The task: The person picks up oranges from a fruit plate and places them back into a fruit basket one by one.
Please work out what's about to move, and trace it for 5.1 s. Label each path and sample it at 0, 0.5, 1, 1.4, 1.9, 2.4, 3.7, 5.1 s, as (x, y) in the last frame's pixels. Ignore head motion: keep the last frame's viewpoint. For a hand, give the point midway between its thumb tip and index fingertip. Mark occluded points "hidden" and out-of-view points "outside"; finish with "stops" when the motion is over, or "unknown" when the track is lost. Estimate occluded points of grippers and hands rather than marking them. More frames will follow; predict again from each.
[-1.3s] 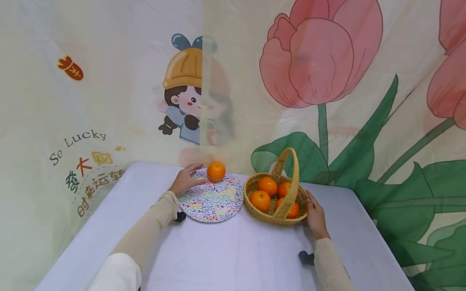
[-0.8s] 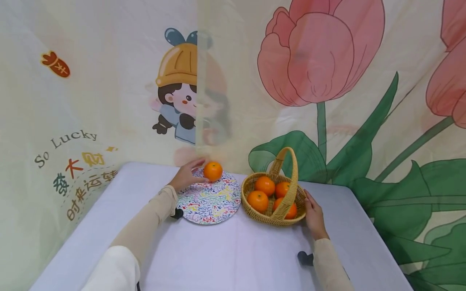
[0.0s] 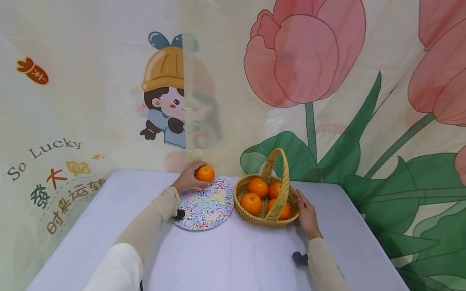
orange: (205, 174) (207, 174) (205, 174) (208, 169) (236, 168) (261, 180) (269, 188) (269, 191)
left hand: (207, 174) (210, 174) (208, 174) (212, 169) (239, 168) (266, 180) (274, 189) (184, 190)

